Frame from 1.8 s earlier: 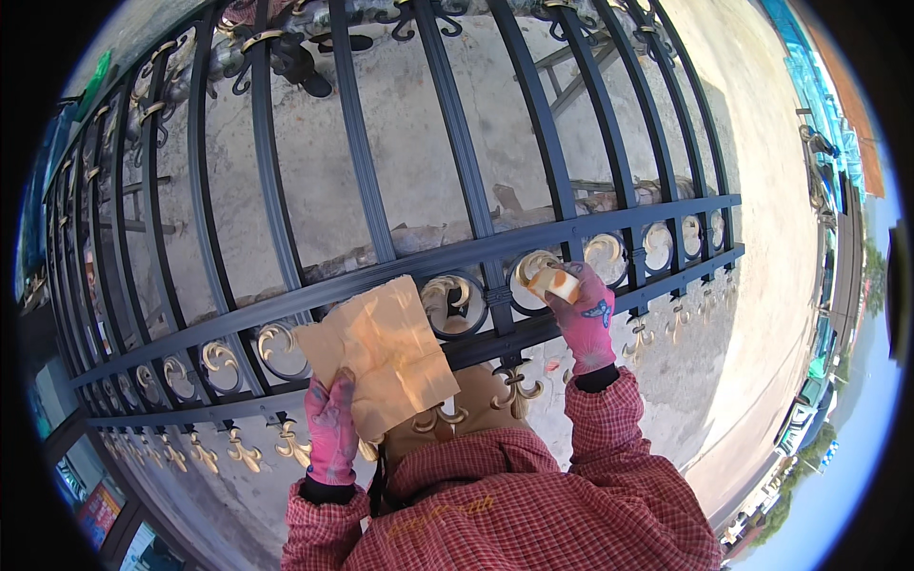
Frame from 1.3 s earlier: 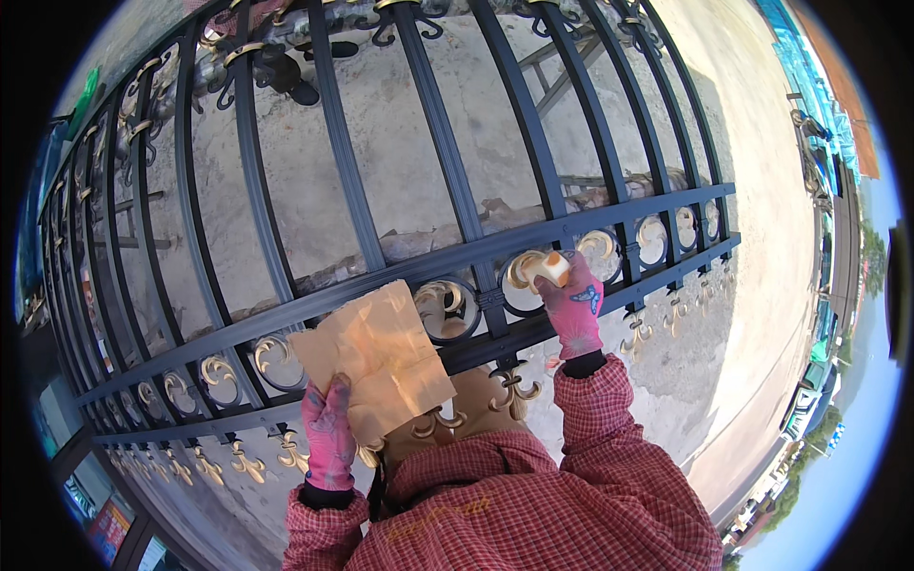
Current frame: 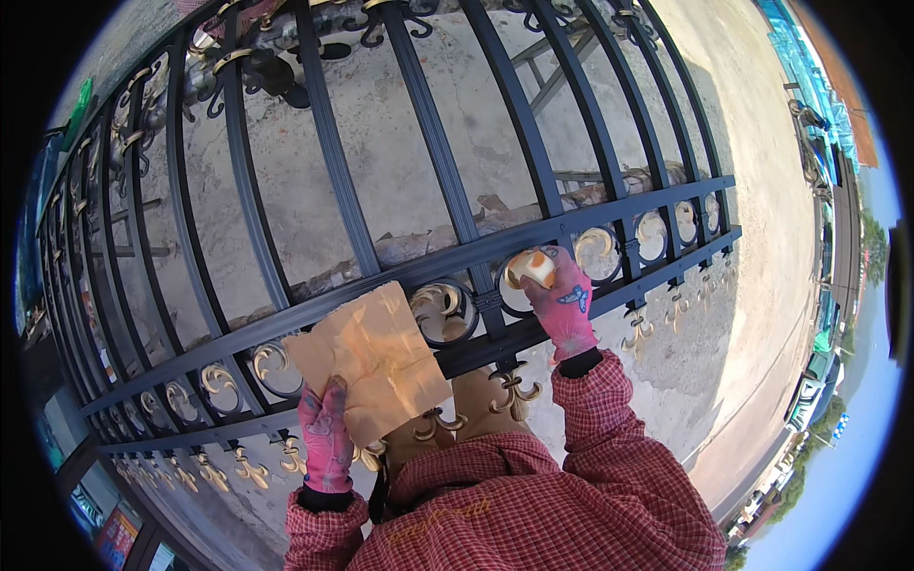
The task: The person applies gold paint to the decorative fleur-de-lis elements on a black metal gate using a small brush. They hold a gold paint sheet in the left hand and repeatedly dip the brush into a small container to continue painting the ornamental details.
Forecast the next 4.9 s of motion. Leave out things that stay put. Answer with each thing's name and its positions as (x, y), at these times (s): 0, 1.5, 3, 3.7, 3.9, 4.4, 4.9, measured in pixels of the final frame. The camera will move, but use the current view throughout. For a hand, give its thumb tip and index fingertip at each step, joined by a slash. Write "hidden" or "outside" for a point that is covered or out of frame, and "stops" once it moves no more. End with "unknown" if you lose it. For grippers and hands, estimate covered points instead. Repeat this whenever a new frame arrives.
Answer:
gold-stained cardboard sheet: (370, 361) (335, 407) (291, 399) (291, 398) (290, 396) (290, 403) (297, 405)
small paint-stained sponge: (533, 267) (443, 361) (485, 293) (475, 284) (476, 285) (441, 310) (452, 312)
left hand: (334, 385)/(330, 362) (309, 428)/(309, 407) (262, 417)/(265, 395) (259, 416)/(266, 400) (264, 417)/(264, 396) (262, 421)/(267, 402) (269, 424)/(274, 406)
right hand: (532, 278)/(549, 252) (439, 377)/(445, 346) (469, 298)/(492, 293) (463, 293)/(486, 291) (468, 298)/(488, 290) (453, 316)/(440, 292) (459, 319)/(446, 295)

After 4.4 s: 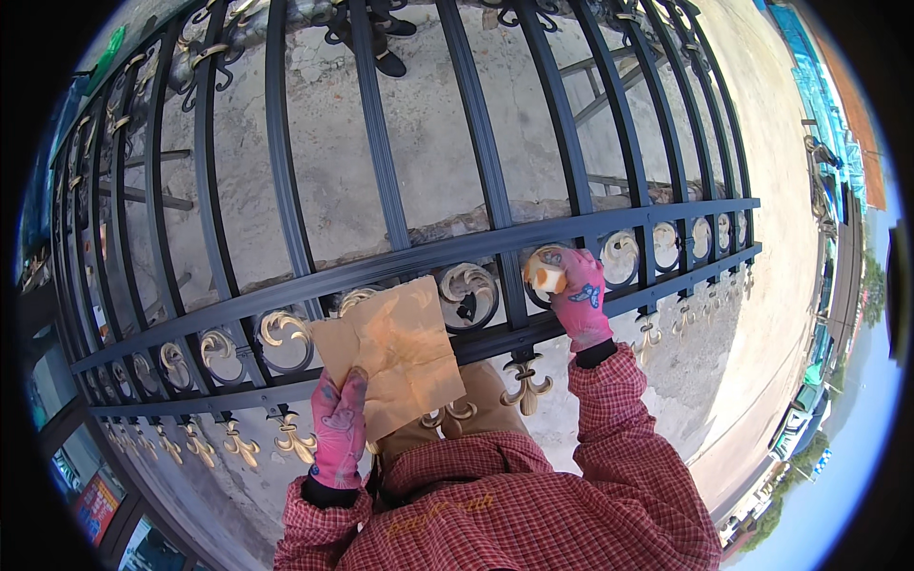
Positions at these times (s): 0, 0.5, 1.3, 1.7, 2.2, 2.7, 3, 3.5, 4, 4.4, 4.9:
gold-stained cardboard sheet: (390, 355) (396, 359) (400, 364) (399, 361) (394, 362) (375, 368) (350, 377) (344, 377) (346, 365) (326, 371) (316, 370)
small paint-stained sponge: (544, 276) (554, 279) (571, 270) (561, 258) (576, 273) (527, 295) (492, 286) (486, 278) (482, 278) (492, 286) (485, 299)
left hand: (353, 376)/(356, 355) (360, 380)/(362, 360) (366, 387)/(362, 363) (366, 384)/(363, 361) (360, 385)/(359, 363) (342, 390)/(341, 366) (320, 397)/(319, 373) (312, 397)/(310, 374) (313, 386)/(314, 360) (296, 387)/(299, 364) (286, 389)/(287, 364)
right hand: (551, 283)/(549, 257) (556, 287)/(554, 261) (548, 282)/(566, 256) (554, 265)/(573, 252) (569, 277)/(587, 270) (516, 300)/(535, 274) (486, 296)/(497, 272) (487, 284)/(498, 265) (477, 286)/(491, 266) (484, 295)/(487, 272) (485, 305)/(482, 280)

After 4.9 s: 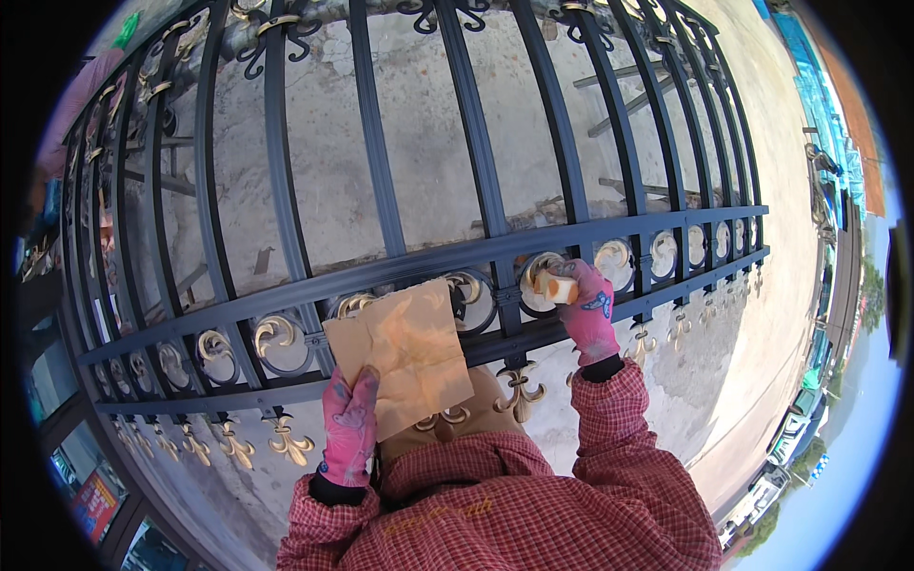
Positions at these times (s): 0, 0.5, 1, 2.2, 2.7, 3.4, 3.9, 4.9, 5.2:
gold-stained cardboard sheet: (400, 355) (403, 352) (404, 354) (302, 567) (226, 568) (120, 478) (107, 384) (114, 347) (113, 342)
small paint-stained sponge: (556, 287) (564, 270) (591, 278) hidden hidden hidden hidden (113, 359) (112, 354)
small cup of gold paint: hidden hidden hidden (106, 321) (106, 321) (106, 321) (106, 321) (100, 326) (99, 339)
left hand: (368, 377)/(364, 351) (370, 373)/(367, 347) (370, 371)/(369, 348) outside/(294, 558) outside/(229, 568) (124, 491)/(125, 483) (110, 397)/(110, 392) (113, 355)/(114, 350) (113, 350)/(114, 346)
right hand: (554, 293)/(555, 268) (554, 281)/(565, 258) (577, 280)/(596, 266) outside (222, 558)/(210, 544) (123, 415)/(120, 398) (126, 329)/(121, 307) (107, 328)/(96, 320) (105, 337)/(95, 332)

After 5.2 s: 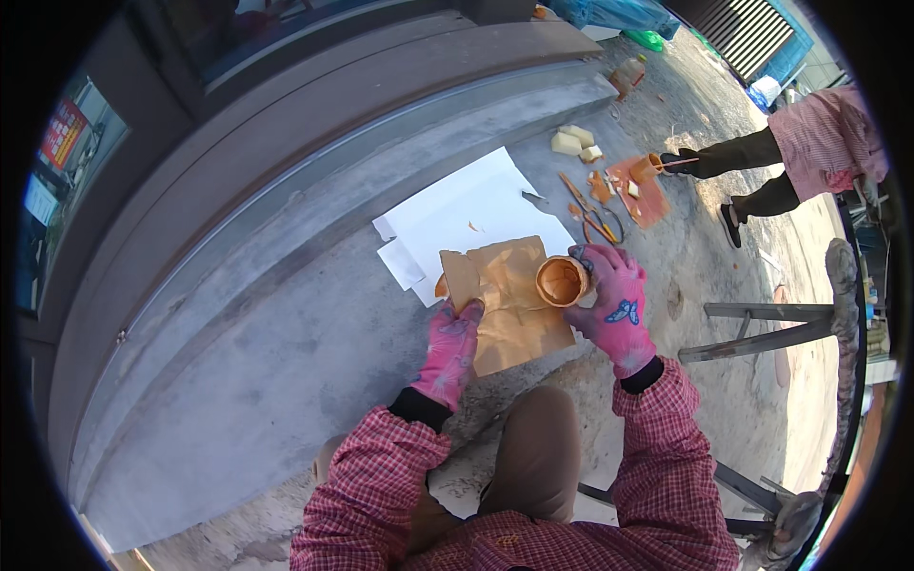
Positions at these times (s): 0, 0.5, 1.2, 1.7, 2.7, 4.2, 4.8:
gold-stained cardboard sheet: (508, 304) (508, 299) (491, 294) (461, 288) (730, 521) hidden hidden
small paint-stained sponge: (441, 287) (442, 281) (422, 279) hidden hidden hidden hidden
small cup of gold paint: (563, 281) (551, 278) (561, 265) (537, 252) (539, 258) (539, 258) hidden
left hand: (476, 302)/(478, 295) (480, 296)/(477, 284) (459, 292)/(455, 279) (428, 290)/(425, 278) outside/(665, 509) unknown
right hand: (569, 305)/(575, 255) (566, 296)/(567, 248) (565, 290)/(571, 244) (521, 271)/(538, 240) (610, 498)/(617, 458) unknown

